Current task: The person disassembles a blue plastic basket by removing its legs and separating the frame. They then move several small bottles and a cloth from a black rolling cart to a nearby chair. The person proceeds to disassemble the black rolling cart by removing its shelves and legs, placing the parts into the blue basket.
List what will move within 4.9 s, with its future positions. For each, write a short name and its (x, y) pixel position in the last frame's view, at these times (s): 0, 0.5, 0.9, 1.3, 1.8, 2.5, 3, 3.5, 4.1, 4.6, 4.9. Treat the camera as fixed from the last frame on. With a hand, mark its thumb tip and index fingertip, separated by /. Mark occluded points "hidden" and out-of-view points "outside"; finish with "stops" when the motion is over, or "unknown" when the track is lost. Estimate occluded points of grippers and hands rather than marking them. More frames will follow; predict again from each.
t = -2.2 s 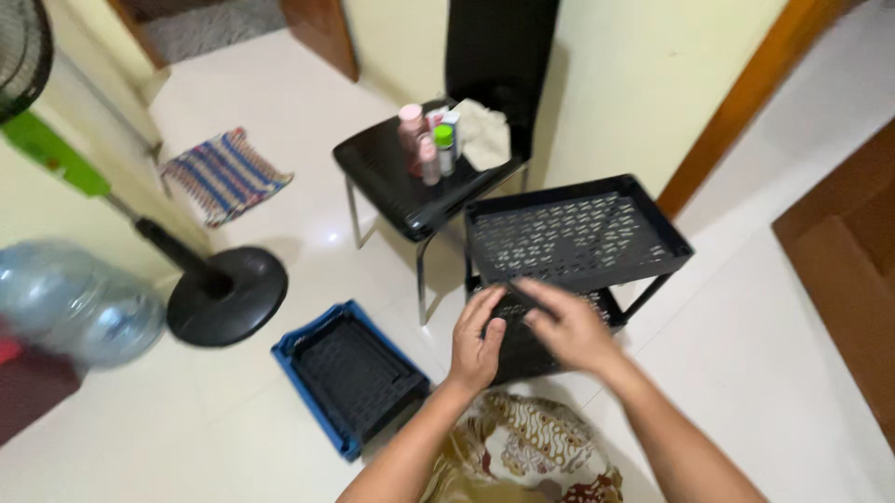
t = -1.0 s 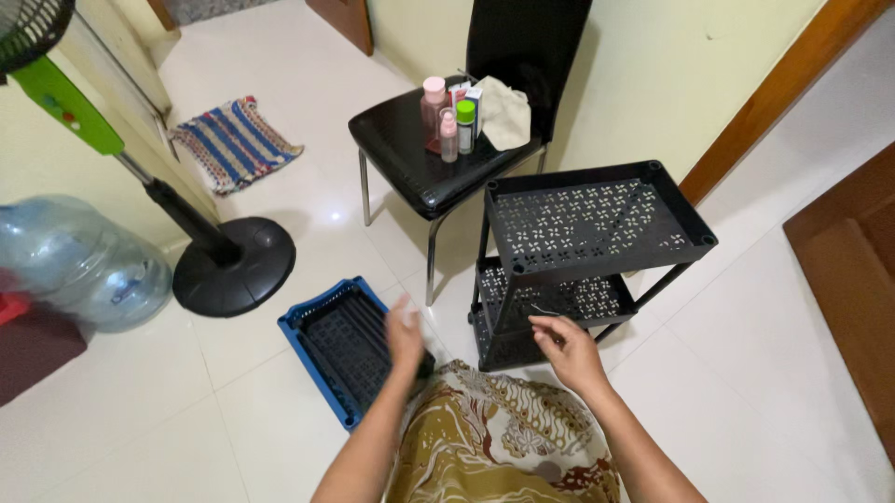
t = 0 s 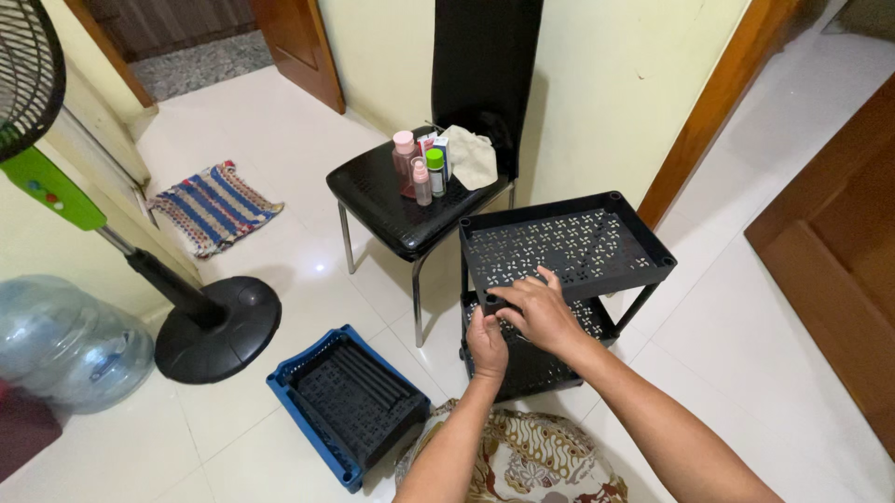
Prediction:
black perforated shelf tray: (562, 249) (554, 269) (551, 268) (547, 269) (548, 264) (542, 278) (596, 234) (588, 238) (577, 249) (600, 246) (598, 244)
black rolling cart: (538, 335) (536, 350) (530, 347) (522, 352) (520, 346) (513, 348) (569, 340) (549, 346) (545, 359) (553, 354) (551, 338)
black plastic pole: (488, 321) (479, 331) (517, 309) (517, 309) (517, 309) (517, 309) hidden hidden hidden hidden hidden
black plastic pole: (635, 307) (635, 307) (635, 307) (617, 366) (606, 374) (587, 387) (559, 325) (567, 317) stops
left hand: (492, 314)/(496, 309) (462, 304)/(472, 307) (621, 363)/(605, 335) (630, 359)/(634, 350) (626, 359)/(624, 356) (593, 373)/(598, 388) (546, 300)/(558, 306) (641, 339)/(645, 310) (629, 330)/(632, 323) (618, 350)/(619, 319) (583, 350)/(570, 328)
right hand: (500, 315)/(493, 291) (624, 335)/(622, 306) (629, 326)/(607, 297) (628, 338)/(588, 308) (612, 339)/(569, 300) (658, 316)/(645, 269) (641, 311)/(634, 306) (593, 326)/(598, 319) (587, 327)/(596, 317) (570, 350)/(579, 331) (607, 342)/(596, 313)

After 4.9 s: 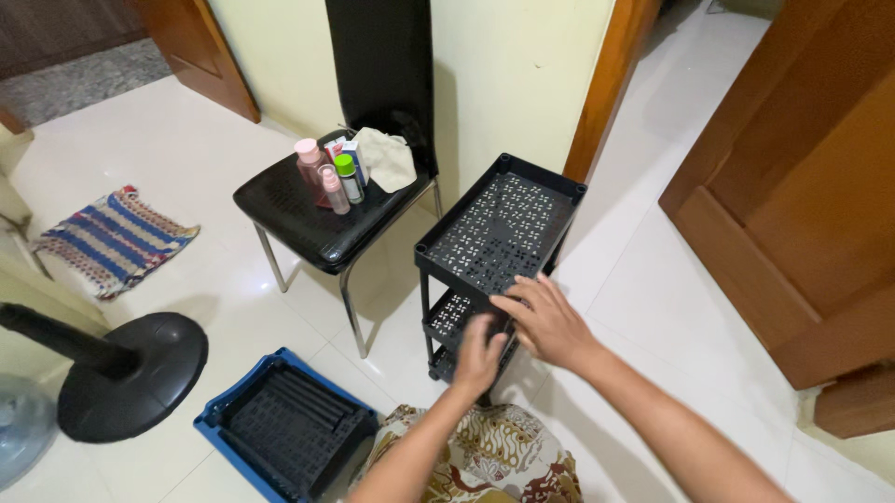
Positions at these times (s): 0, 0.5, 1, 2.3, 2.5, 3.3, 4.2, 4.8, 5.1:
black perforated shelf tray: (503, 228) (507, 222) (499, 230) (460, 252) (458, 251) (456, 254) (466, 253) (453, 263) (450, 259)
black rolling cart: (473, 324) (477, 310) (479, 324) (449, 336) (448, 335) (439, 340) (456, 337) (444, 346) (447, 343)
black plastic pole: hidden (485, 315) (445, 319) (373, 317) (373, 317) (373, 317) (373, 317) (349, 293) hidden
black plastic pole: hidden (569, 255) (569, 255) (545, 325) (543, 324) (524, 348) hidden hidden hidden
left hand: (505, 330)/(492, 312) (497, 307)/(497, 305) (451, 302)/(461, 309) (559, 313)/(538, 302) (554, 312)/(536, 300) (538, 326)/(526, 309) (372, 271)/(339, 258) (355, 283)/(363, 275) (345, 266)/(329, 256)
right hand: (521, 320)/(504, 295) (495, 310)/(473, 307) (502, 279)/(464, 257) (530, 291)/(552, 268) (529, 295)/(550, 271) (516, 329)/(510, 333) (556, 271)/(557, 252) (555, 252)/(530, 257) (545, 252)/(529, 250)

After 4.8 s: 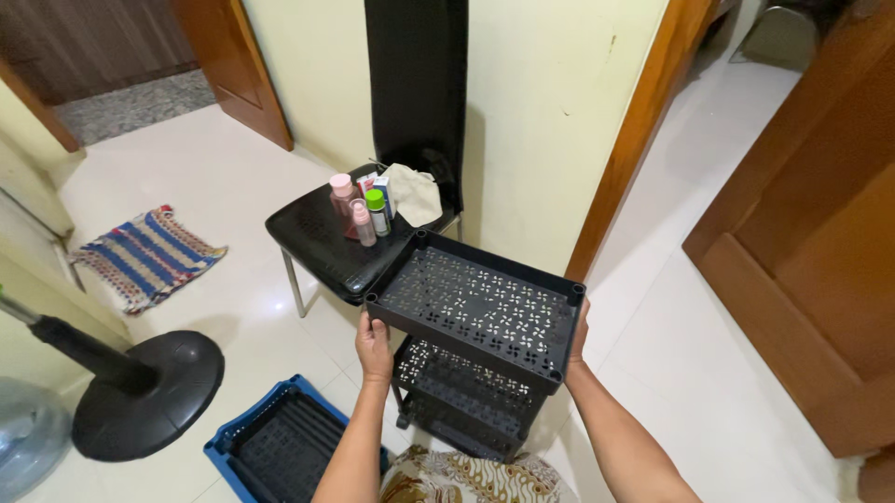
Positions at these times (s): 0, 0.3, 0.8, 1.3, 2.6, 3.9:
black perforated shelf tray: (478, 303) (475, 298) (455, 315) (454, 317) (494, 261) (517, 275)
black rolling cart: (464, 388) (467, 385) (466, 409) (462, 411) (471, 354) (492, 373)
left hand: (378, 317)/(386, 310) (373, 303)/(357, 292) (544, 303)/(558, 281) (544, 295)/(555, 284) (498, 364)/(493, 346) (481, 359)/(482, 337)
right hand: (583, 297)/(556, 300) (574, 297)/(557, 294) (549, 293)/(540, 298) (545, 290)/(535, 296) (517, 370)/(510, 335) (487, 367)/(474, 355)

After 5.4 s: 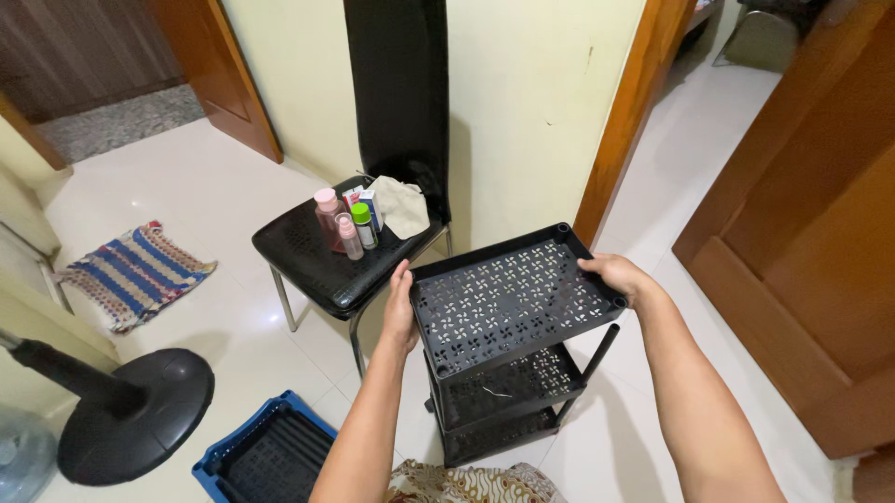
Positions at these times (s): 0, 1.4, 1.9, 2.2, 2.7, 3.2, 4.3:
black perforated shelf tray: (515, 298) (280, 430) (247, 481) (282, 469) (300, 451) (296, 461) (296, 461)
black rolling cart: (506, 391) (506, 391) (506, 391) (506, 391) (506, 391) (511, 389) (514, 369)
black plastic pole: (438, 398) (438, 398) (438, 398) (438, 398) (438, 398) (438, 398) (483, 416)
left hand: (407, 274)/(410, 262) outside/(231, 502) (301, 502)/outside (320, 498)/outside (336, 463)/(357, 473) (448, 427)/(434, 405) (473, 414)/(468, 404)
right hand: (580, 263)/(574, 269) (456, 363)/(442, 341) (468, 370)/(457, 356) (482, 367)/(472, 355) (532, 374)/(523, 362) (526, 413)/(521, 400) (460, 410)/(475, 428)

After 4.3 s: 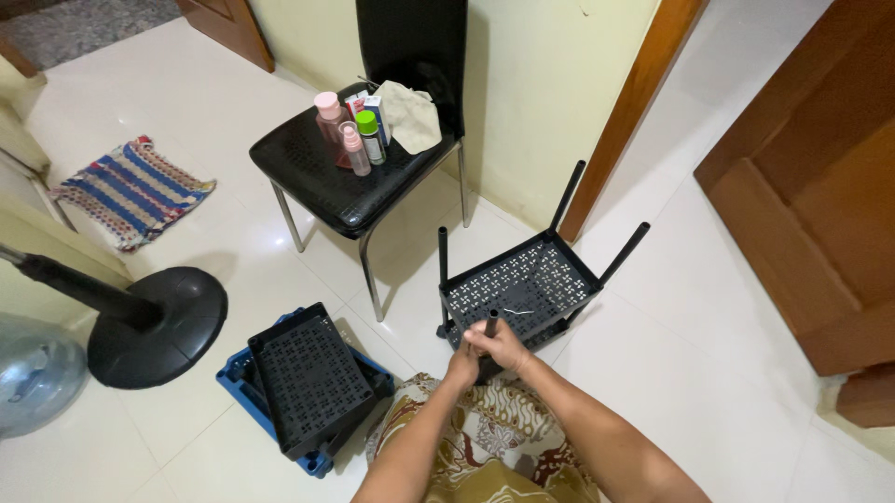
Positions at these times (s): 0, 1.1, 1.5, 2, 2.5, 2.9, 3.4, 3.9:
black rolling cart: (517, 293) (521, 290) (523, 307) (486, 309) stops
black plastic pole: (489, 335) (491, 330) (503, 298) (501, 325) (315, 366) hidden hidden hidden
black plastic pole: (624, 254) (624, 254) (624, 254) (624, 254) (624, 254) (624, 254) (586, 322) (587, 312)
left hand: (477, 335)/(472, 327) (476, 331)/(454, 316) (461, 323)/(448, 310) (457, 336)/(456, 316) (319, 371)/(293, 365) (355, 354)/(326, 338) (525, 360)/(532, 337) (510, 349)/(532, 349)
right hand: (466, 331)/(481, 347) (479, 311)/(477, 315) (482, 297)/(484, 308) (502, 304)/(485, 315) (432, 368)/(426, 346) (553, 346)/(552, 341) (574, 313)/(572, 319) (571, 308)/(571, 320)

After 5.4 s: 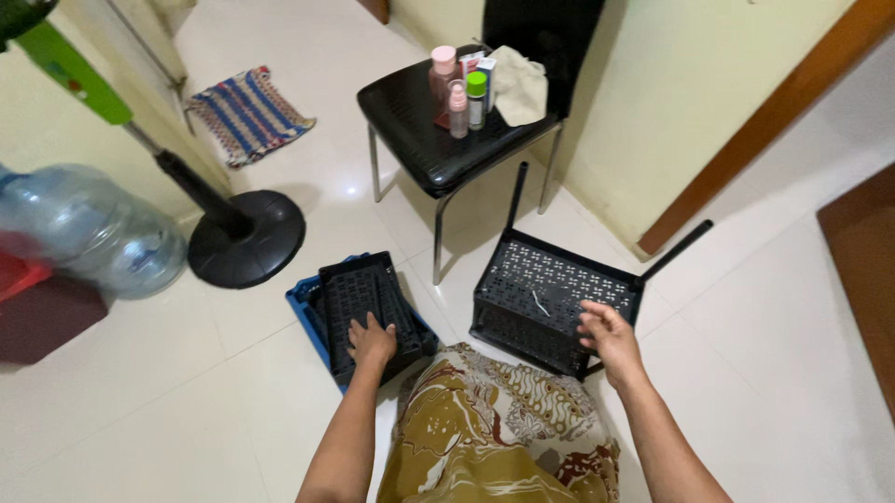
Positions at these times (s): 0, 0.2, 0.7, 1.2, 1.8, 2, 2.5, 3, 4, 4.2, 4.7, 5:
black rolling cart: (557, 296) (557, 296) (570, 307) (553, 281) (549, 293) (550, 291) (545, 292) (521, 299) (544, 291) (544, 284) stops
black plastic pole: (675, 250) (675, 250) (702, 263) (662, 305) (629, 334) (635, 337) (640, 314) (400, 276) (391, 301) stops
black plastic pole: (516, 196) (516, 196) (516, 196) (516, 196) (516, 196) (516, 196) (516, 196) (516, 196) (516, 196) (606, 170) stops
left hand: (391, 324)/(368, 310) (437, 306)/(418, 281) (558, 362)/(558, 319) (600, 363)/(595, 326) (543, 360)/(581, 354) (542, 358)/(581, 354) (546, 359)/(575, 351) (408, 330)/(401, 309) (516, 284)/(498, 248) (498, 285)/(495, 248) stops
right hand: (588, 316)/(583, 305) (647, 301)/(646, 292) (681, 264)/(682, 258) (645, 305)/(641, 308) (603, 316)/(604, 333) (619, 319)/(618, 322) (616, 293)/(604, 313) (483, 316)/(488, 291) (600, 218)/(615, 201) (590, 190)/(613, 175) (593, 180)/(585, 199) (594, 200)/(605, 200)

